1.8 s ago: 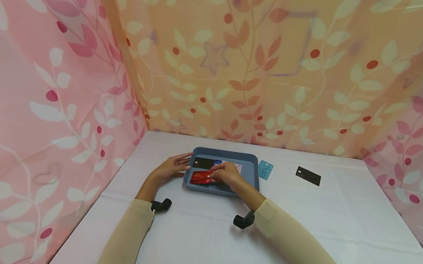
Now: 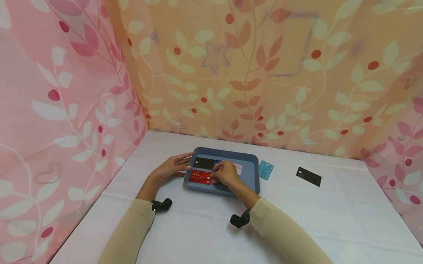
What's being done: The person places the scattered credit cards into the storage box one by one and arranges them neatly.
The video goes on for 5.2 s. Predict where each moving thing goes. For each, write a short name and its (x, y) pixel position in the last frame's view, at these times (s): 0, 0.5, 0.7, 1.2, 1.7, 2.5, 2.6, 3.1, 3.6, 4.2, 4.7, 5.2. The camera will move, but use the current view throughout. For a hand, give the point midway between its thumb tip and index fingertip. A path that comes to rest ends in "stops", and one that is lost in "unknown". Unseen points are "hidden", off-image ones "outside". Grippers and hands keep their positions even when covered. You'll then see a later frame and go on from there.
right hand: (211, 173) (211, 173) (212, 173) (224, 173) (241, 173) (252, 171) (255, 170) (269, 166) (286, 166) (302, 170) (313, 176) (315, 178)

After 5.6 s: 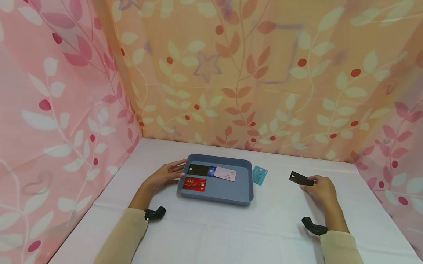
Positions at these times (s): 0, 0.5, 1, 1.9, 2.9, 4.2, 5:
black credit card: (302, 180) (302, 179) (303, 181) (305, 180) (305, 180) (297, 172) (283, 171)
right hand: (306, 184) (308, 182) (309, 184) (311, 184) (316, 182) (308, 172) (292, 170)

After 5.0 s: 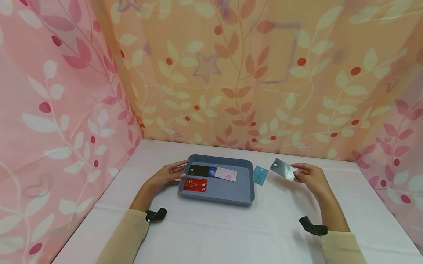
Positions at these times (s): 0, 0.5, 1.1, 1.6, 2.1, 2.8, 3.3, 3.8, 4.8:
black credit card: (284, 170) (277, 168) (268, 168) (259, 170) (252, 174) (238, 180) (233, 184) (228, 184) (221, 186)
right hand: (293, 169) (287, 166) (278, 166) (268, 168) (261, 171) (248, 179) (241, 181) (235, 179) (227, 181)

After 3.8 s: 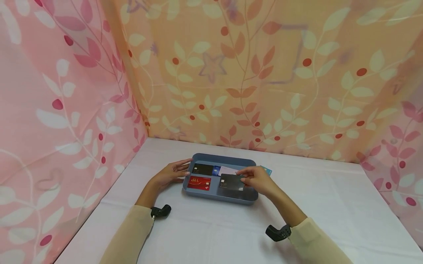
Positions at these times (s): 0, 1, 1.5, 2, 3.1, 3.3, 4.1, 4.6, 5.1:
black credit card: (232, 183) (225, 184) stops
right hand: (238, 178) (231, 180) (229, 181) (227, 180) (228, 179) (230, 179) (241, 171) (253, 164) (266, 162)

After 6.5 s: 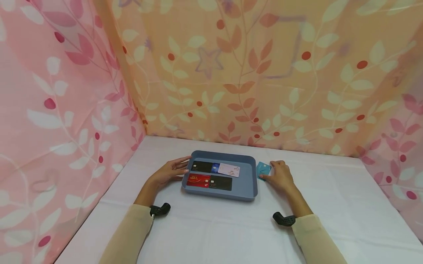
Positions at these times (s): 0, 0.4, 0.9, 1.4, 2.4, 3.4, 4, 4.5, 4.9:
light blue VIP card: (264, 170) (264, 170) (264, 170) (266, 174) (277, 174) (278, 172) (276, 169) (271, 169) (267, 169)
right hand: (266, 169) (264, 171) (267, 172) (273, 172) (284, 169) (287, 168) (285, 165) (279, 164) (276, 164)

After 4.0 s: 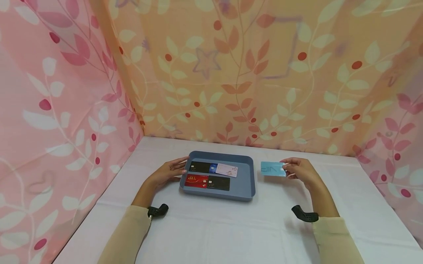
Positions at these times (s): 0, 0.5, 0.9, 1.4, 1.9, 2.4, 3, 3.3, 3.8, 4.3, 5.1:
light blue VIP card: (274, 169) (268, 169) (264, 169) (260, 169) (256, 170) (249, 173) (243, 176) (240, 175) (238, 174) (236, 176) (231, 183)
right hand: (282, 164) (277, 163) (274, 164) (269, 166) (265, 167) (258, 169) (252, 172) (249, 172) (247, 170) (244, 171) (238, 177)

